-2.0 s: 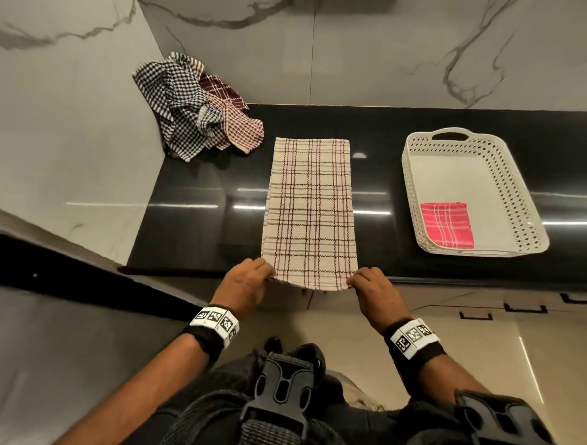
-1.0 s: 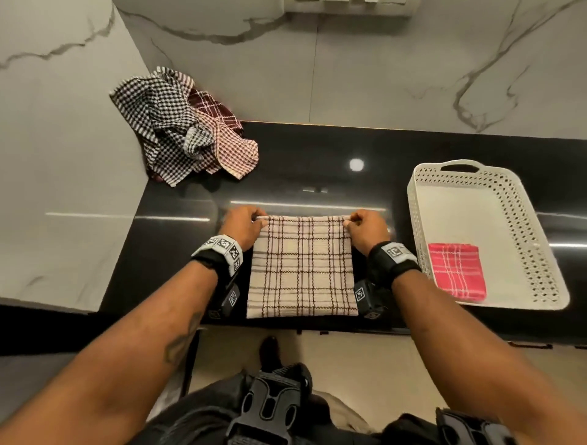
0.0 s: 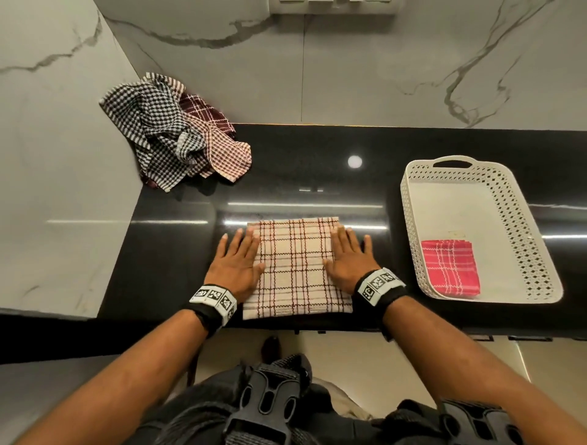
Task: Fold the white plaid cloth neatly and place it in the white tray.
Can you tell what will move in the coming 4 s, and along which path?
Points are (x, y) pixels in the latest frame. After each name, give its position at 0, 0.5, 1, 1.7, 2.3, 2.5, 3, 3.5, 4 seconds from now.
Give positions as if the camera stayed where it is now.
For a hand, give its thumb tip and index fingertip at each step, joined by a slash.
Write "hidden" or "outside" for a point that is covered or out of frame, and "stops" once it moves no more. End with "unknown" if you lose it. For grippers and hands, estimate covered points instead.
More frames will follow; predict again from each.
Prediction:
white plaid cloth with maroon lines: (295, 266) (297, 270) (298, 272) (300, 300) (298, 288) (298, 288) (298, 285) (292, 272) (294, 281)
left hand: (262, 262)/(256, 234) (264, 303)/(260, 271) (282, 317)/(268, 281) (259, 312)/(257, 308) (254, 275)/(244, 280) (253, 277)/(237, 276) (281, 305)/(262, 270) (288, 312)/(291, 291) (268, 337)/(284, 295)
right hand: (326, 259)/(335, 231) (339, 296)/(339, 263) (314, 327)/(326, 280) (348, 303)/(342, 304) (342, 270)/(348, 276) (345, 268)/(356, 266) (314, 295)/(330, 259) (323, 298)/(324, 272) (316, 335)/(307, 286)

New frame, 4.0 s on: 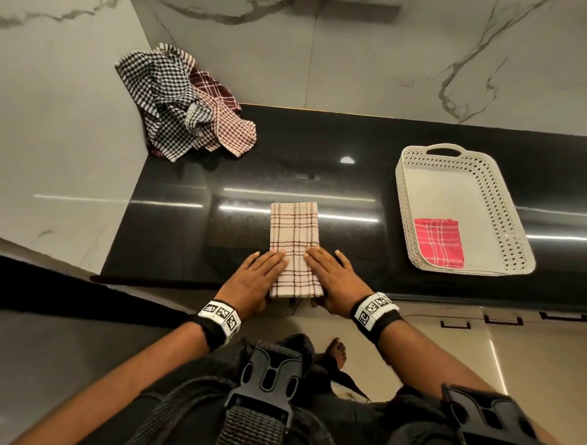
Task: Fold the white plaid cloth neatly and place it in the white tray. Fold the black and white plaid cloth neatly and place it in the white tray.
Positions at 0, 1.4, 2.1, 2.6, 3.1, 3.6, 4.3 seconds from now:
white plaid cloth with maroon lines: (295, 249) (300, 234) (302, 252) (405, 227) (434, 237) (437, 240) (441, 241)
left hand: (267, 300)/(285, 261) (296, 251)/(297, 224) (299, 246)/(288, 230) (411, 201)/(406, 207) (434, 214)/(432, 213) (423, 193)/(424, 179) (203, 150)/(206, 139)
right hand: (313, 299)/(307, 254) (299, 254)/(303, 226) (312, 256)/(322, 254) (431, 226)/(439, 216) (463, 240)/(464, 235) (464, 212)/(472, 201) (266, 224)/(265, 204)

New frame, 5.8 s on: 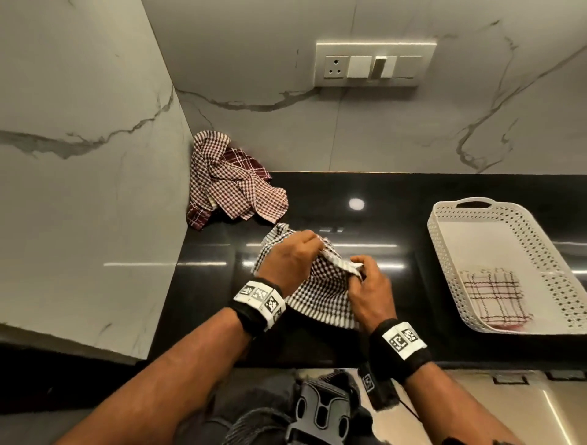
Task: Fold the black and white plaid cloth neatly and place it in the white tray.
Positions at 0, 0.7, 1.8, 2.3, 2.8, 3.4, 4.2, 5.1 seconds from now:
black and white checked cloth: (314, 280) (377, 329) (349, 190) (338, 227) (346, 328) (327, 300) (321, 305) (325, 299)
left hand: (310, 254)/(320, 251) (420, 300)/(431, 258) (274, 65)/(276, 69) (271, 244)/(267, 241) (286, 388)/(286, 394) (273, 257)/(271, 257) (314, 275)/(316, 257) (290, 329)/(278, 299)
right hand: (354, 276)/(349, 262) (417, 285)/(430, 268) (470, 88)/(466, 83) (453, 264)/(449, 261) (444, 408)/(438, 411) (377, 253)/(375, 254) (318, 279)/(319, 255) (380, 315)/(381, 285)

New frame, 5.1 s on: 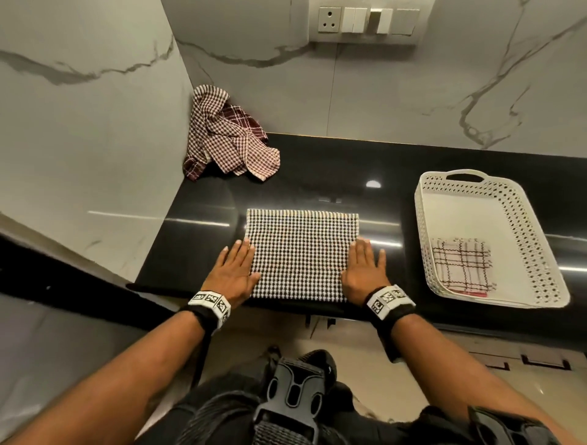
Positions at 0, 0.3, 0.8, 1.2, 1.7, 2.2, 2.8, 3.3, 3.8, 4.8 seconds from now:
black and white checked cloth: (301, 254) (304, 257) (303, 282) (300, 268) (299, 266) (296, 264) (295, 266) (314, 250) (308, 264) (305, 253)
left hand: (259, 272)/(253, 246) (284, 290)/(272, 259) (234, 314)/(244, 300) (247, 250)/(241, 253) (244, 249)/(239, 249) (256, 247)/(250, 233) (255, 273)/(259, 247) (300, 259)/(301, 249) (275, 309)/(287, 292) (297, 292)/(298, 261)
right hand: (345, 269)/(353, 243) (316, 297)/(332, 266) (364, 326)/(353, 310) (358, 267)/(358, 273) (359, 266)/(362, 269) (340, 258)/(350, 254) (330, 274)/(343, 250) (318, 310)/(328, 289) (325, 326)/(316, 299) (300, 295)/(314, 262)

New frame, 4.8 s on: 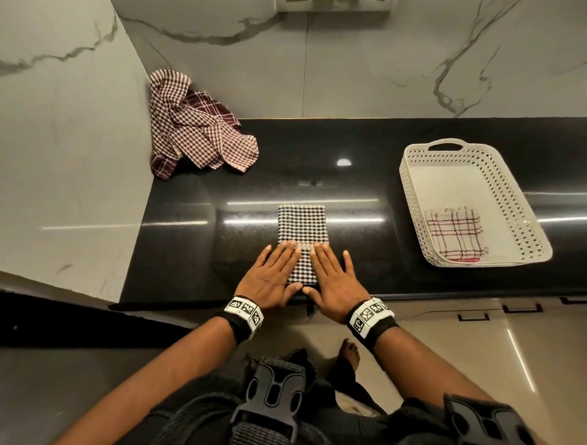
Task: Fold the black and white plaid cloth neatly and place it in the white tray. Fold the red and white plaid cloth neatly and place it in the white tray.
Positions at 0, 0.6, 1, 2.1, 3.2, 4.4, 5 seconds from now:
black and white checked cloth: (303, 243) (300, 260) (298, 253) (309, 265) (497, 234) stops
left hand: (300, 284)/(296, 252) (282, 285)/(284, 273) (279, 246)/(270, 247) (304, 260)/(301, 249) (503, 211)/(493, 209) (230, 177)/(233, 174) (226, 148)/(227, 147)
right hand: (304, 286)/(313, 251) (326, 285)/(317, 263) (314, 246)/(322, 245) (324, 267)/(326, 251) (537, 242)/(533, 242) (282, 241)/(281, 220) (282, 240)/(280, 217)

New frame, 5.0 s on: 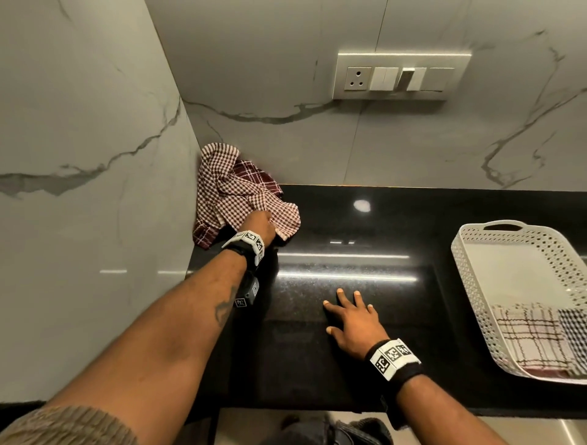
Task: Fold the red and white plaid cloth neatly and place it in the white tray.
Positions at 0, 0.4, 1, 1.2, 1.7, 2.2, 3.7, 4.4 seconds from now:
red and white checked cloth: (244, 197) (257, 233) (272, 250) (270, 249) (294, 265) (305, 270) (328, 256) (334, 324)
left hand: (271, 223)/(271, 219) (324, 267)/(336, 259) (338, 257)/(335, 255) (343, 253)/(324, 262) (326, 236)/(301, 257) (325, 220)/(333, 217) (266, 337)/(275, 334) (277, 336)/(278, 337)
right hand: (328, 328)/(324, 299) (319, 302)/(333, 270) (312, 305)/(345, 266) (325, 304)/(361, 259) (358, 265)/(354, 253) (343, 251)/(337, 249) (459, 330)/(460, 334) (430, 316)/(429, 315)

